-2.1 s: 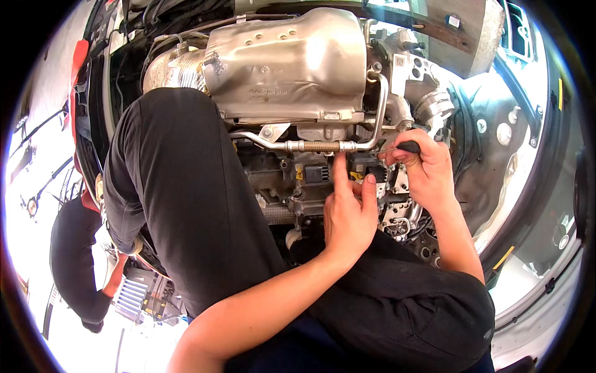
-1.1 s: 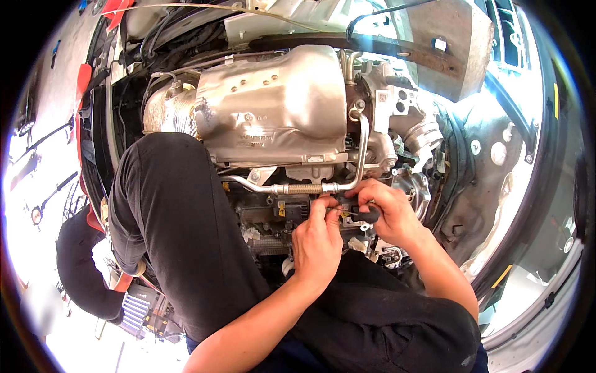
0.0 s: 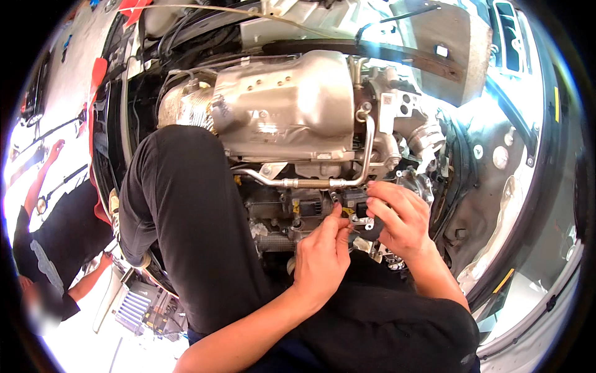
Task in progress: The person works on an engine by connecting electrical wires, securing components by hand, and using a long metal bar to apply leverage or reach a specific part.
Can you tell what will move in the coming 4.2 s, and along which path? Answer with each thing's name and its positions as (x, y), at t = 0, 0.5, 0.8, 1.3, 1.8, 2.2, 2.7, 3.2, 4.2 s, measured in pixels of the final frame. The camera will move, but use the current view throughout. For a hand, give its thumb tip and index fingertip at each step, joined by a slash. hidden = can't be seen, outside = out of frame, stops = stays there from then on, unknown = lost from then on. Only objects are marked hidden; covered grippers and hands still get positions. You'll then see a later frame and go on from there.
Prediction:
metal work lamp with long rusty handle: (426, 61) (426, 61) (426, 61) (426, 61) (426, 61) (426, 61) (406, 61) (429, 50) (334, 84)
wire loop puller with black grip: (371, 229) (376, 246) (387, 250) (406, 228) (413, 222) (397, 230) (394, 228) (386, 234) (379, 228)
left hand: (342, 227)/(337, 206) (353, 235)/(352, 222) (356, 231)/(340, 207) (359, 220)/(341, 202) (356, 210)/(348, 200) (356, 232)/(343, 240) (309, 51)/(309, 37) (314, 47)/(317, 36) (210, 116)/(211, 114)
right hand: (371, 210)/(370, 199) (375, 231)/(371, 221) (385, 240)/(381, 221) (391, 217)/(390, 211) (400, 209)/(398, 203) (392, 240)/(389, 224) (391, 225)/(387, 214) (384, 233)/(380, 222) (399, 235)/(385, 216)

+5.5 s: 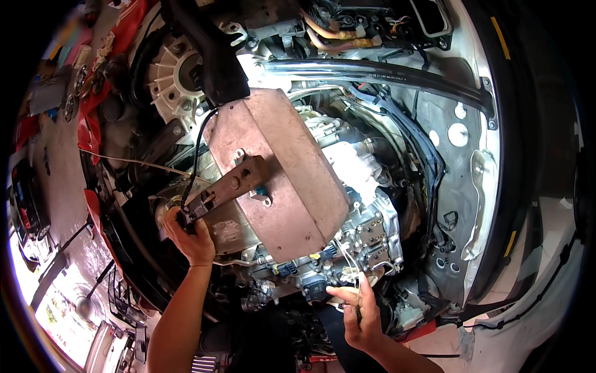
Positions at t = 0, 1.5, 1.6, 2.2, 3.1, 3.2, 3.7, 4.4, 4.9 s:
metal work lamp with long rusty handle: (261, 177) (244, 180) (245, 182) (244, 181) (256, 181) (258, 180) (269, 168) (275, 166) (323, 147)
left hand: (200, 215)/(177, 207) (187, 216)/(166, 206) (188, 215)/(167, 205) (186, 215)/(167, 208) (193, 214)/(170, 204) (194, 213)/(171, 203) (199, 207)/(177, 198) (200, 198)/(182, 186) (242, 181)/(220, 163)
right hand: (349, 307)/(363, 273) (308, 279)/(305, 270) (300, 274)/(300, 263) (305, 273)/(304, 268) (332, 257)/(325, 255) (335, 256)/(326, 252) (338, 251)/(326, 244) stops

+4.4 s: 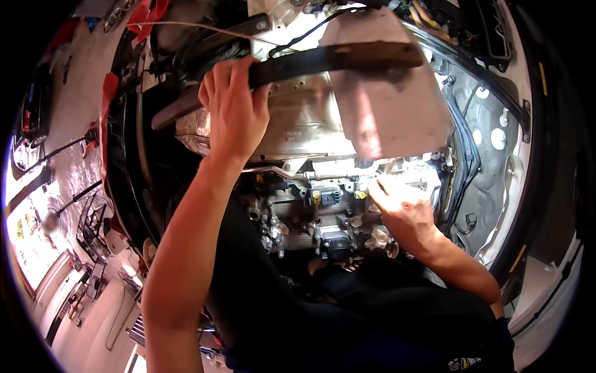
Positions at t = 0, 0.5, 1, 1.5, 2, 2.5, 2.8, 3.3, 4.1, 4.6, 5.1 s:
metal work lamp with long rusty handle: (371, 76) (412, 83) (395, 59) stops
wire loop puller with black grip: hidden hidden hidden (391, 202) (387, 201) (384, 200) (379, 199) (371, 209) (364, 215) (361, 223) (359, 226)
left hand: (266, 82)/(257, 58) (322, 84)/(313, 53) (353, 200)/(357, 170) (365, 205)/(356, 187) (372, 205)/(361, 192) (370, 209)/(359, 192) (363, 204)/(357, 190) (354, 201)/(351, 200) (352, 201)/(345, 204) (343, 206)/(339, 206) (342, 211)/(338, 202)
right hand: (386, 199)/(376, 187) (385, 201)/(377, 191) (387, 194)/(381, 188) (395, 202)/(387, 189) (391, 194)/(387, 188) (390, 194)/(386, 186) (385, 197)/(383, 187) (380, 205)/(381, 193) (370, 213)/(375, 197) (371, 215)/(373, 205) (375, 219)/(376, 207)

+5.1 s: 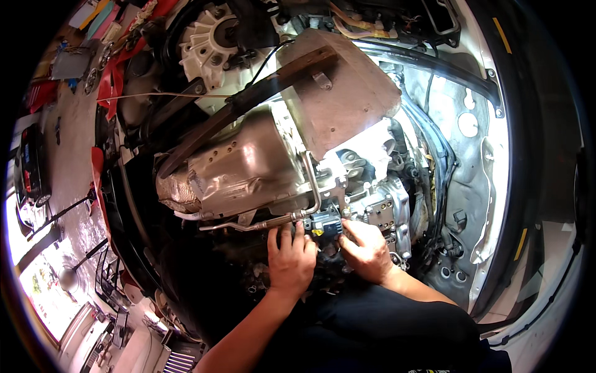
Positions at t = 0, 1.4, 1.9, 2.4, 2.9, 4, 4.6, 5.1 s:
wire loop puller with black grip: (330, 256) (338, 252) (342, 263) (343, 257) (340, 258) (332, 258) (326, 260) (326, 266)
left hand: (311, 245)/(305, 237) (319, 229)/(311, 219) (339, 271)/(333, 257) (334, 264)/(337, 255) (331, 267)/(334, 255) (329, 246)/(324, 233) (330, 261)/(334, 257) (330, 264)/(331, 259)
right hand: (346, 246)/(343, 235) (339, 246)/(340, 240) (345, 251)/(343, 247) (355, 203)/(346, 200) (349, 214)/(346, 211) (351, 207)/(344, 209) (352, 211)/(353, 212) (354, 212)/(360, 214)

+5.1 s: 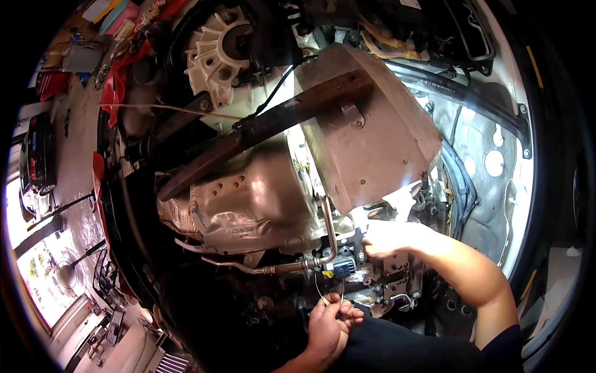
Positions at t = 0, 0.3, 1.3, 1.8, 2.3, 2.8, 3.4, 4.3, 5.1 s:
wire loop puller with black grip: (332, 303) (353, 310) (366, 284) (364, 292) (372, 294) (372, 285) (367, 291) (354, 295) (374, 278)
left hand: (337, 301)/(339, 297) (358, 306)/(357, 299) (342, 274)/(366, 269) (350, 276)/(360, 289) (357, 278)/(370, 289) (358, 269)/(368, 280) (358, 280)/(367, 285) (336, 274)/(339, 270) (358, 264)/(367, 265)
right hand: (368, 250)/(373, 251) (370, 247)/(375, 247) (388, 233)/(390, 235) (387, 235)/(391, 234) (384, 232)/(388, 232) (380, 236)/(372, 234) (378, 235)/(370, 235) (376, 236)/(366, 239) (380, 241)/(365, 241)

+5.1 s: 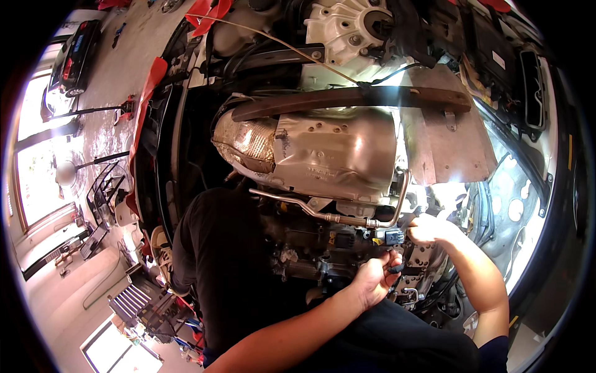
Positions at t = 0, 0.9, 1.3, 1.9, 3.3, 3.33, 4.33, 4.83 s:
wire loop puller with black grip: (395, 267) (392, 248) (391, 253) (392, 249) (387, 243) (385, 243) (390, 234) (403, 236)
left hand: (385, 250)/(393, 253) (382, 246)/(391, 243) (382, 252)/(392, 246) (381, 249)/(391, 246) (375, 238)/(385, 247) (375, 238)/(385, 247) (378, 229)/(386, 237) (393, 232)/(401, 238)
right hand: (413, 235)/(397, 232) (407, 230)/(399, 230) (408, 231)/(401, 230) (406, 230)/(398, 229) (401, 226)/(398, 227) (402, 226)/(398, 226) (400, 223)/(396, 225) (414, 225)/(414, 225)

